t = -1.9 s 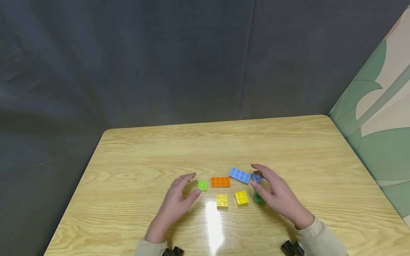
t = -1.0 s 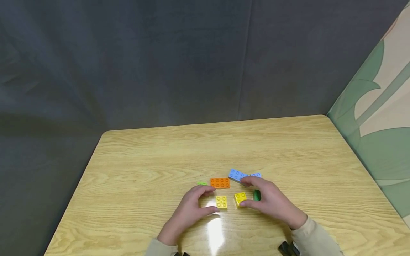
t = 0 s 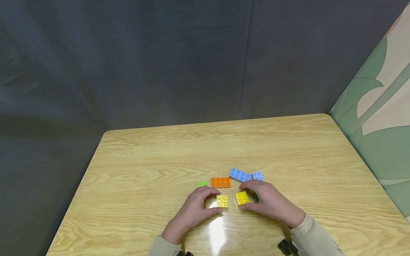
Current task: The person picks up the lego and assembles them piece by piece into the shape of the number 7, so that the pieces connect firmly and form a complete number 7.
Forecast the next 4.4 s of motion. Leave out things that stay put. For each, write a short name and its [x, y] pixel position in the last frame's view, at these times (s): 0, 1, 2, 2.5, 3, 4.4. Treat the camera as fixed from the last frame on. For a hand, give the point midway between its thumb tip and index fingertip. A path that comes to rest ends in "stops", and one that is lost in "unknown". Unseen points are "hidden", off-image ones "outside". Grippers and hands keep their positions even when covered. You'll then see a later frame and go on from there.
bright yellow square lego brick: [242, 198] [241, 195] [235, 195] [233, 194] [228, 195] [224, 196]
right hand: [245, 199] [244, 197] [238, 197] [235, 196] [231, 197] [226, 199]

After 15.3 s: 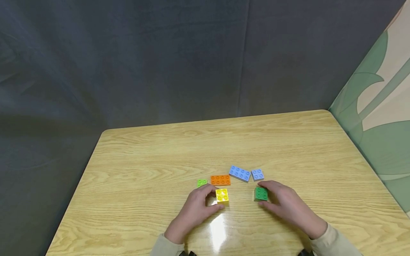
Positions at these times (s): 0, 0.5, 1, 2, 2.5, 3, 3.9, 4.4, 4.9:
dark green square lego brick: [261, 194] [261, 194] [261, 192] [255, 185] [251, 185] [246, 184] [237, 186] [231, 190] [227, 192]
right hand: [263, 194] [264, 195] [264, 192] [258, 186] [253, 185] [248, 184] [239, 186] [233, 190] [229, 192]

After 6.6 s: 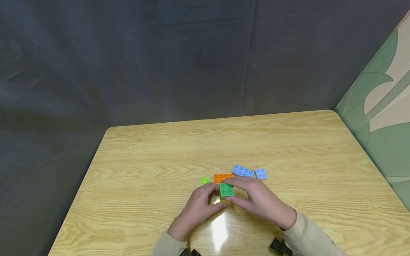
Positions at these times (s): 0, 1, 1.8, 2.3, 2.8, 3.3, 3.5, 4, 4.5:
right hand: [229, 192] [227, 193] [228, 192] [228, 192] [228, 192] [228, 192] [228, 193] [232, 191] [240, 184]

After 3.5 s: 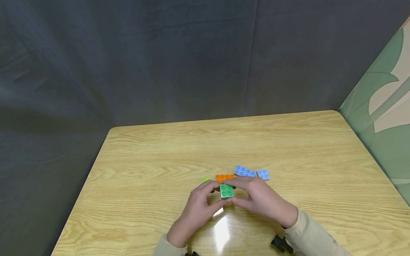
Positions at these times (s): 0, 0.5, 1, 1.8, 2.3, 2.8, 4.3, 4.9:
right hand: [230, 194] [233, 192] [242, 184] [237, 182] [236, 180] [236, 179] [237, 183] [241, 180]

